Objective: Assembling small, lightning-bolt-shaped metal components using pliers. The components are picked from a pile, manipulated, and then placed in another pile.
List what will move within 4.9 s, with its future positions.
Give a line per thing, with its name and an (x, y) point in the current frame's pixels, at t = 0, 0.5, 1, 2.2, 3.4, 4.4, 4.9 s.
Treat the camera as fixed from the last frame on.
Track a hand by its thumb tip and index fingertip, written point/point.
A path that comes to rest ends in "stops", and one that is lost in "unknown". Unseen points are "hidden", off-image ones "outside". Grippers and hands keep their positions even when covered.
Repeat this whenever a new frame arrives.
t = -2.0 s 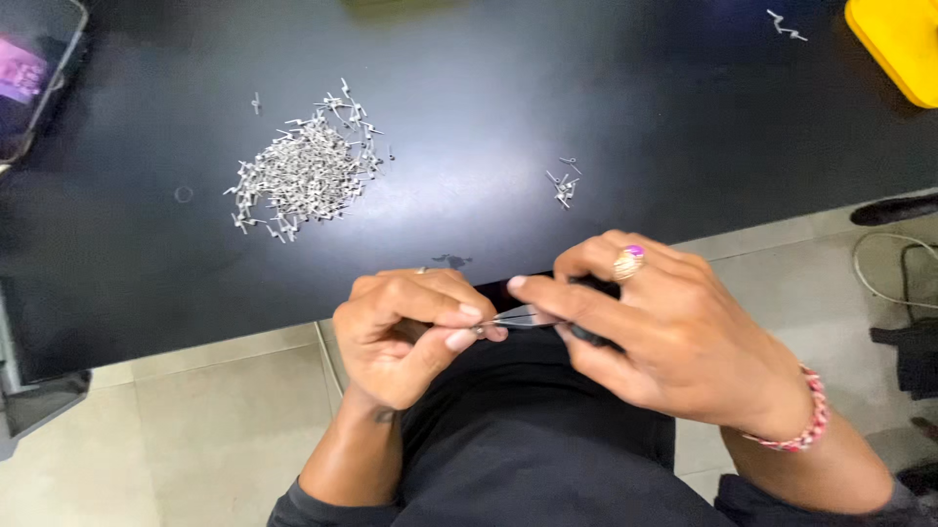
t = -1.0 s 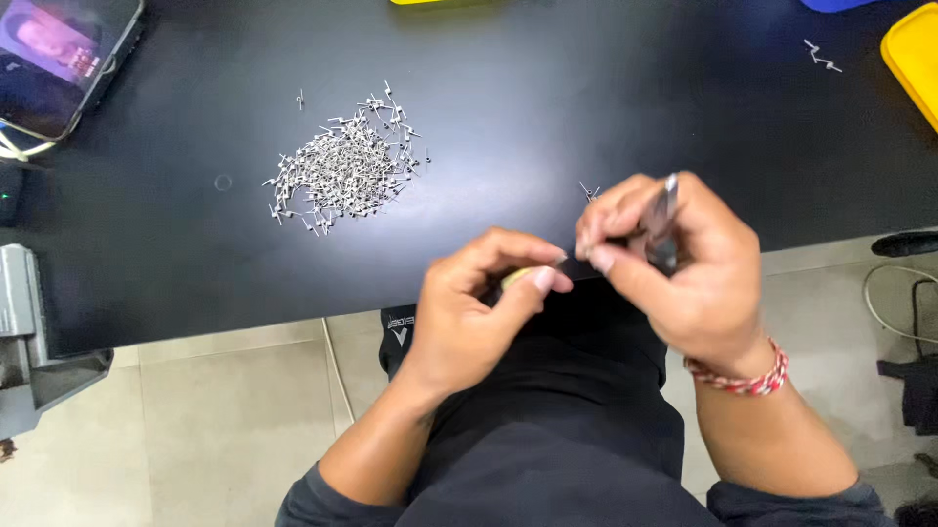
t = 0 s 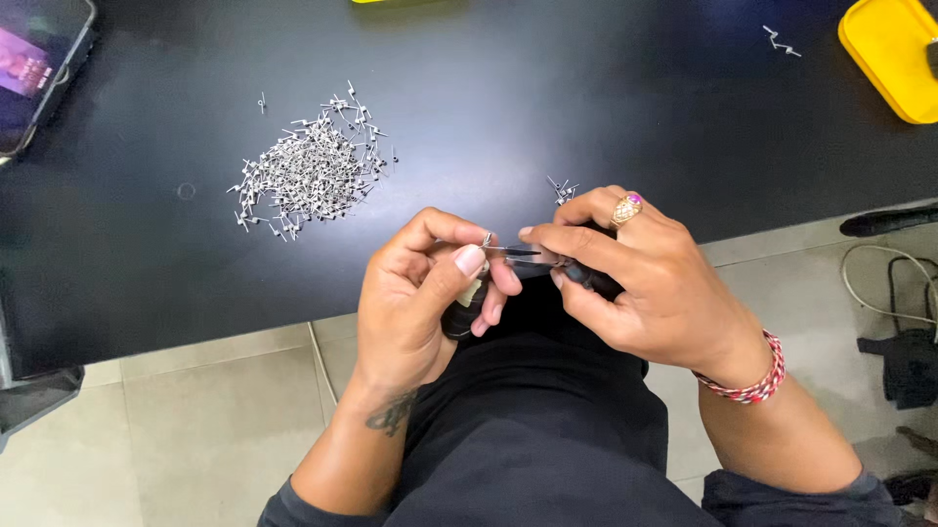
black-handled flat pliers: (563, 262) (562, 266) (564, 272) (568, 284) (582, 287) (640, 250) (544, 182)
awl with black and tan handle: (467, 296) (474, 301) (463, 279) (471, 293) hidden (387, 284) (349, 242)
small zigzag metal component: (488, 246) (500, 253) (495, 249) (503, 267) (485, 278) hidden hidden
left hand: (478, 252)/(480, 252) (488, 259)/(492, 261) (496, 267)/(494, 241) (507, 281)/(488, 265) (486, 285)/(475, 239) (386, 286)/(369, 272) (357, 238)/(352, 218)
right hand: (559, 259)/(532, 239) (566, 265)/(531, 253) (567, 275)/(534, 256) (575, 277)/(545, 271) (593, 279)/(559, 260) (621, 250)/(628, 237) (567, 200)/(546, 180)

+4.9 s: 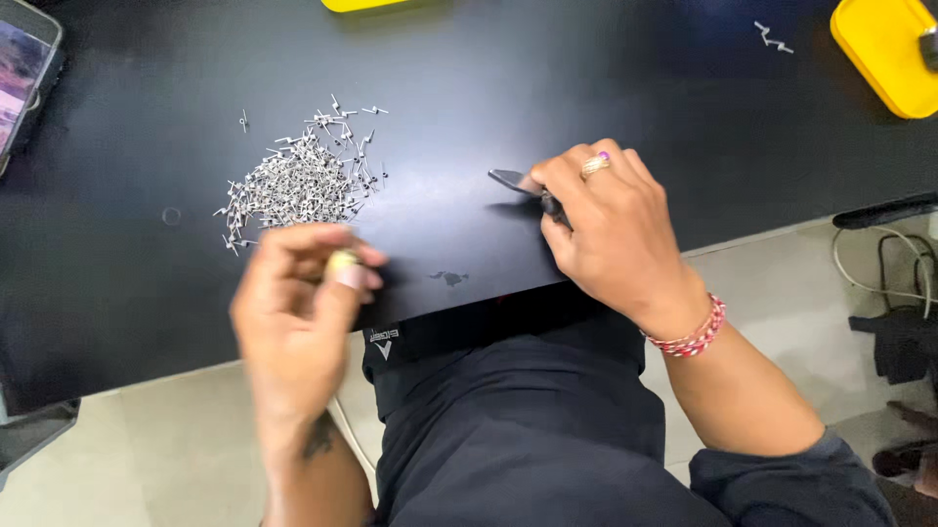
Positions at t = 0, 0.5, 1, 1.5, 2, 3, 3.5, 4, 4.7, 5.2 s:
black-handled flat pliers: (539, 192) (605, 168) (579, 234) (574, 267) (547, 279) (559, 301) (558, 297) (546, 323) (593, 210) (642, 172)
awl with black and tan handle: (343, 265) (467, 266) (478, 275) (453, 296) (459, 321) hidden hidden hidden hidden (485, 285)
small zigzag metal component: hidden hidden (523, 254) (469, 242) (480, 268) (490, 291) (479, 306) (473, 340) hidden hidden
left hand: (351, 260)/(345, 240) (493, 255)/(496, 235) (511, 263)/(502, 236) (456, 252)/(464, 248) (463, 278)/(473, 275) (485, 311)/(471, 313) (473, 315)/(469, 309) (462, 334)/(461, 335) (301, 245)/(304, 229) (511, 275)/(522, 256)
right hand: (563, 209)/(541, 191) (543, 192)/(572, 170) (528, 248)/(549, 237) (571, 272)/(538, 247) (550, 277)/(510, 259) (564, 291)/(528, 286) (567, 293)/(530, 273) (551, 310)/(520, 295) (609, 202)/(583, 210) (622, 188)/(621, 179)

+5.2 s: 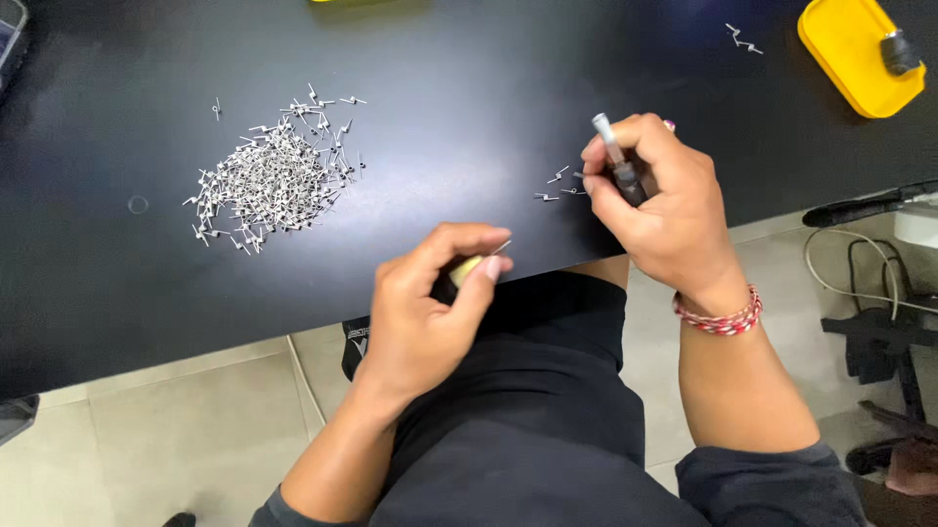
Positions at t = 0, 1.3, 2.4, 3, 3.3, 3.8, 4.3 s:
black-handled flat pliers: (619, 161) (537, 261) (539, 284) (536, 275) (530, 314) (638, 215) (586, 190)
awl with black and tan handle: (463, 272) (446, 287) (450, 324) hidden hidden hidden (385, 261)
small zigzag metal component: hidden (471, 239) (467, 273) (465, 281) (465, 317) hidden hidden
left hand: (489, 262)/(500, 243) (471, 264)/(479, 236) (464, 293)/(446, 291) (459, 289)/(457, 282) (455, 315)/(453, 313) (265, 209)/(244, 210) (403, 261)/(397, 235)
right hand: (599, 178)/(598, 168) (539, 261)/(508, 236) (540, 280)/(514, 271) (547, 272)/(516, 250) (544, 309)/(503, 293) (626, 220)/(621, 208) (599, 198)/(578, 189)

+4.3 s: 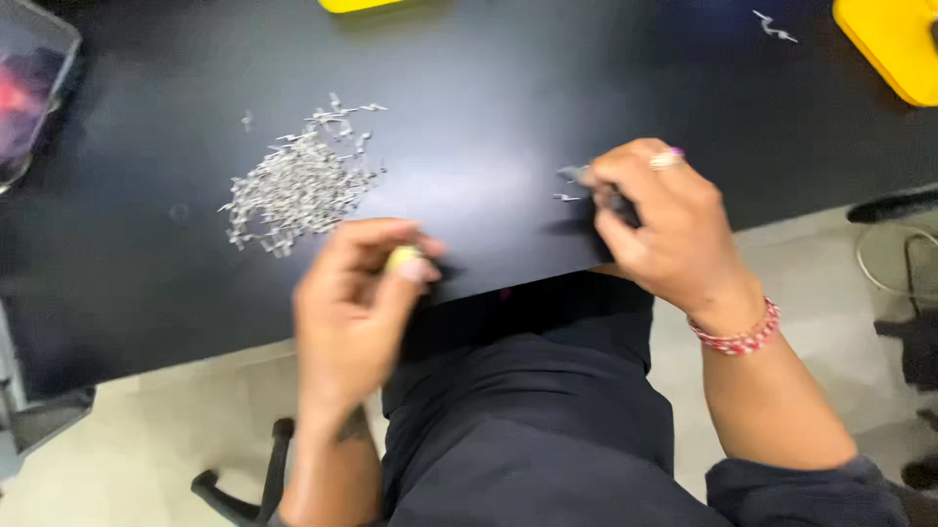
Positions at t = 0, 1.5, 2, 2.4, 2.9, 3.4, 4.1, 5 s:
black-handled flat pliers: (602, 189) (572, 266) (556, 259) (555, 270) (555, 279) (555, 282) (574, 286) (601, 279)
awl with black and tan handle: (402, 262) (465, 303) (467, 305) (468, 310) (454, 279) (449, 306) hidden (422, 317)
small zigzag metal component: hidden (483, 250) (489, 253) (490, 259) (486, 255) (490, 259) (474, 280) hidden
left hand: (419, 261)/(413, 236) (470, 262)/(473, 260) (477, 260)/(479, 259) (477, 271)/(478, 267) (486, 271)/(476, 252) (492, 278)/(478, 264) (478, 286)/(462, 233) (420, 315)/(404, 304)
right hand: (617, 196)/(594, 187) (575, 268)/(543, 248) (566, 252)/(541, 240) (562, 261)/(534, 257) (561, 291)/(536, 263) (558, 289)/(534, 267) (586, 284)/(547, 261) (602, 272)/(587, 263)

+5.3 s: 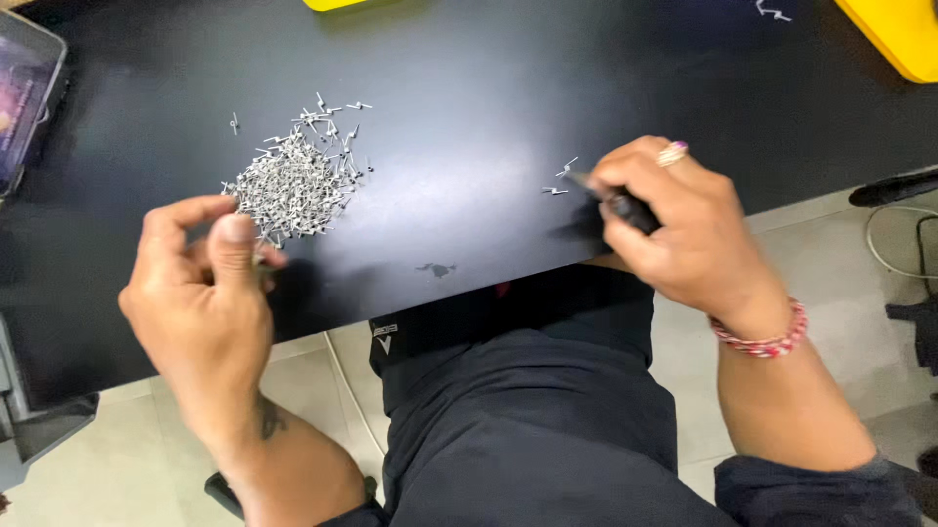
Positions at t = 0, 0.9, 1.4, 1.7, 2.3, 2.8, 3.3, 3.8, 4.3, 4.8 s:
black-handled flat pliers: (610, 195) (572, 236) (552, 265) (526, 267) (529, 277) (528, 309) (558, 278) (527, 299) (624, 212) (566, 178)
awl with black and tan handle: (259, 272) (470, 292) (441, 306) (441, 310) (429, 286) (440, 334) hidden hidden hidden (363, 263)
small zigzag metal component: (555, 190) (518, 260) (460, 252) (463, 254) (463, 257) (458, 311) (445, 292) (459, 307) hidden hidden
small zigzag metal component: (567, 167) (567, 167) (567, 167) (567, 167) (567, 167) (567, 167) (567, 167) (567, 167) (567, 167) (538, 210)
left hand: (237, 206)/(233, 208) (499, 278)/(485, 251) (448, 264)/(450, 260) (447, 269)/(448, 265) (464, 275)/(441, 253) (440, 303)/(453, 291) (443, 295)/(428, 259) (453, 313)/(447, 305) (353, 252)/(328, 247) (378, 267)/(369, 238)
right hand: (619, 209)/(600, 193) (529, 256)/(541, 247) (544, 264)/(520, 247) (529, 265)/(496, 243) (547, 275)/(512, 254) (531, 297)/(498, 292) (566, 269)/(527, 253) (535, 292)/(500, 274) (617, 224)/(613, 213) (589, 181)/(562, 177)

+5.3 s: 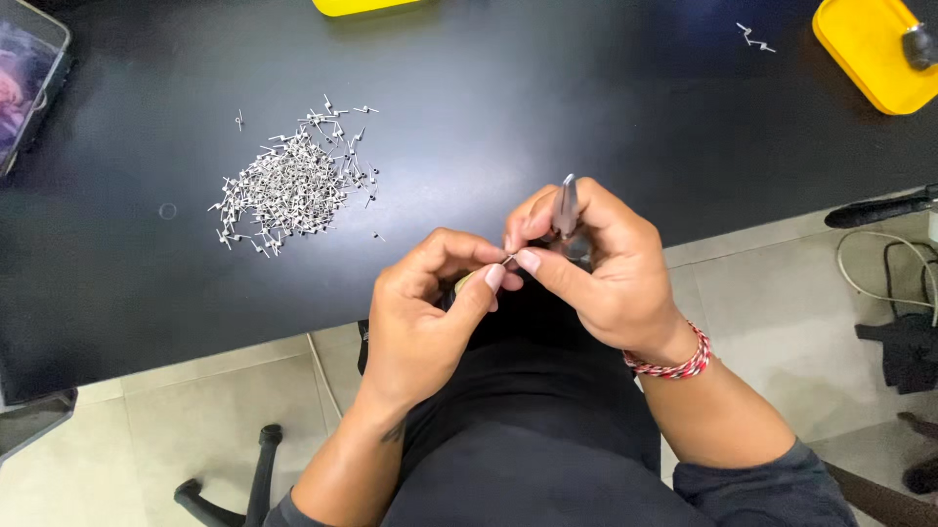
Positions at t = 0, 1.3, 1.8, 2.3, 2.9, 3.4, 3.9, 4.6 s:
black-handled flat pliers: (566, 227) (532, 258) (534, 264) (540, 269) (539, 281) (545, 282) (559, 278) (537, 329)
awl with black and tan handle: (465, 285) (446, 303) (448, 306) (439, 278) (428, 294) (441, 312) (455, 317) hidden
small zigzag metal component: (509, 259) (466, 250) (471, 256) (471, 246) (475, 264) (481, 264) (470, 272) (473, 339)
left hand: (498, 271)/(499, 263) (457, 256)/(458, 257) (459, 265)/(460, 262) (468, 266)/(450, 238) (460, 267)/(465, 264) (476, 283)/(473, 275) (467, 280)/(462, 260) (466, 332)/(461, 333)
right hand: (523, 249)/(539, 241) (542, 253)/(516, 244) (538, 252)/(509, 249) (544, 280)/(519, 256) (539, 280)/(515, 270) (542, 286)/(525, 272) (555, 284)/(525, 259) (544, 315)/(509, 304)

